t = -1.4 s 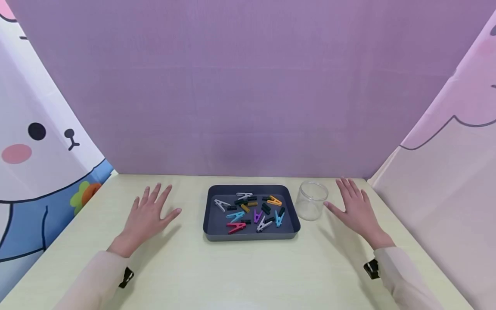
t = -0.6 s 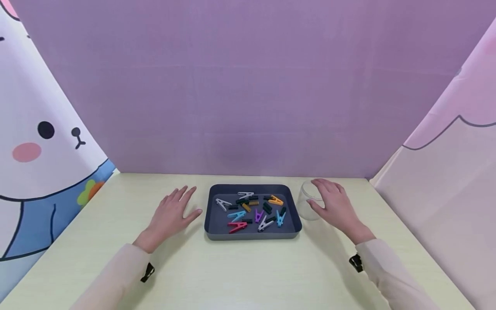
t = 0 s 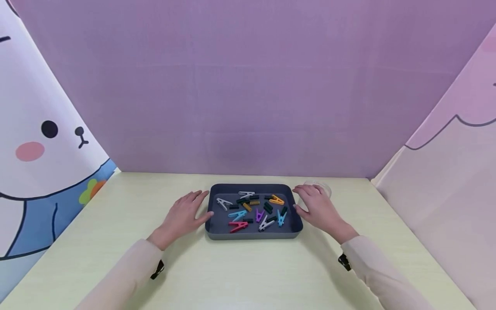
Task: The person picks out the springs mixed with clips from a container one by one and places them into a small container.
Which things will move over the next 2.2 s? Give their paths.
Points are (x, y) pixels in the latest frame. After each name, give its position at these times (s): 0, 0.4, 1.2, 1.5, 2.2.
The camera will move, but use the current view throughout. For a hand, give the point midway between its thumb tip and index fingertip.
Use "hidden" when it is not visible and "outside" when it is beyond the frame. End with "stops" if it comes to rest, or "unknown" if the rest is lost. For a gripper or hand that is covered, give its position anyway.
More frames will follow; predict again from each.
right hand: (293, 199) (284, 204) (273, 215) (272, 217) (272, 219)

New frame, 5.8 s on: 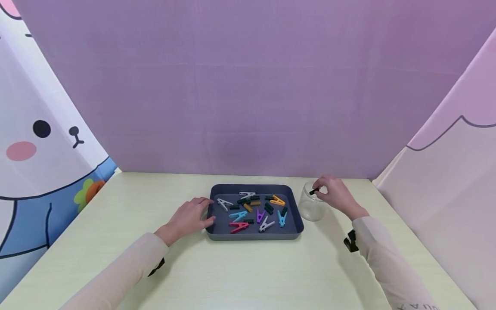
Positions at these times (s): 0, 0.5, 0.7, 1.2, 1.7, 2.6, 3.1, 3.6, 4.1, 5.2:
short dark spring: (313, 191) (314, 194) (311, 202) stops
right hand: (314, 191) (313, 192) (313, 192) (313, 191) (311, 187) (294, 193) (285, 205) (286, 210) stops

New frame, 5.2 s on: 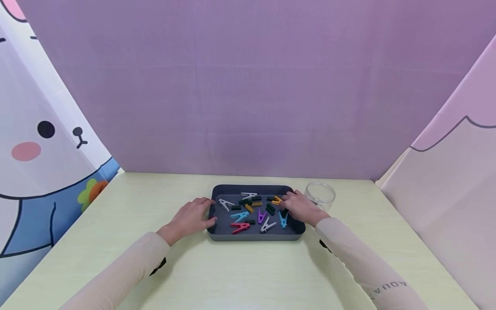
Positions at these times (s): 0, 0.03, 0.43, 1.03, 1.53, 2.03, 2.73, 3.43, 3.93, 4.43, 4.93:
dark green spring: (284, 212) (284, 212) (284, 211) (283, 203) (287, 195) (299, 188) (316, 185) (316, 191) (316, 194) (305, 206) (305, 206)
right hand: (283, 211) (283, 211) (284, 210) (283, 203) (287, 196) (299, 190) (317, 187) (317, 192) stops

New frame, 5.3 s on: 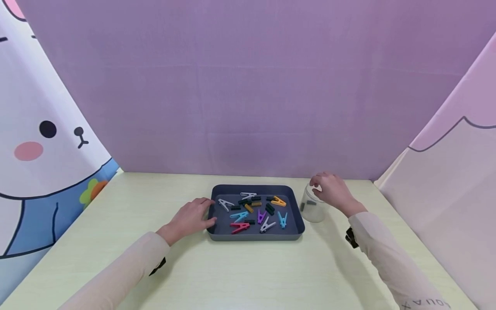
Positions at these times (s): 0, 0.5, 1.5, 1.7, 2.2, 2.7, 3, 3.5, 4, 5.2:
dark green spring: (270, 208) (270, 208) (270, 208) (270, 208) (270, 208) (271, 207) (271, 207) (272, 206) (272, 206) (286, 192)
right hand: (311, 189) (297, 190) (275, 208) (273, 209) (271, 208) (270, 208) (271, 208) (271, 208) (271, 207) (285, 193)

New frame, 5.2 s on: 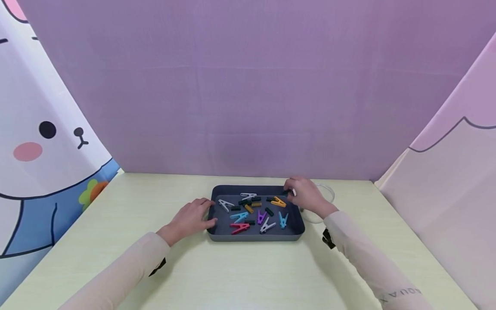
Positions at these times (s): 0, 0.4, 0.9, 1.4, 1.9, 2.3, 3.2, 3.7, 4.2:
dark green spring: (286, 193) (296, 187) (309, 182) (315, 188) (317, 194) (317, 195) (308, 218) stops
right hand: (285, 194) (295, 189) (309, 184) (318, 189) (317, 193) (316, 193) (317, 192) (314, 188) (303, 188)

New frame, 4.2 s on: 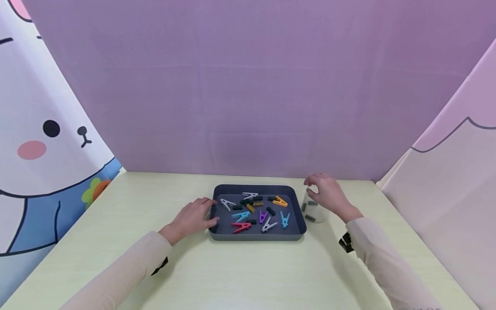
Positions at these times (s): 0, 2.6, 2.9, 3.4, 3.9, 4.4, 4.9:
dark green spring: (271, 211) (272, 211) (272, 211) (273, 210) (275, 205) (279, 199) (291, 189)
right hand: (305, 188) (271, 214) (272, 214) (273, 212) (274, 207) (278, 201) (289, 190)

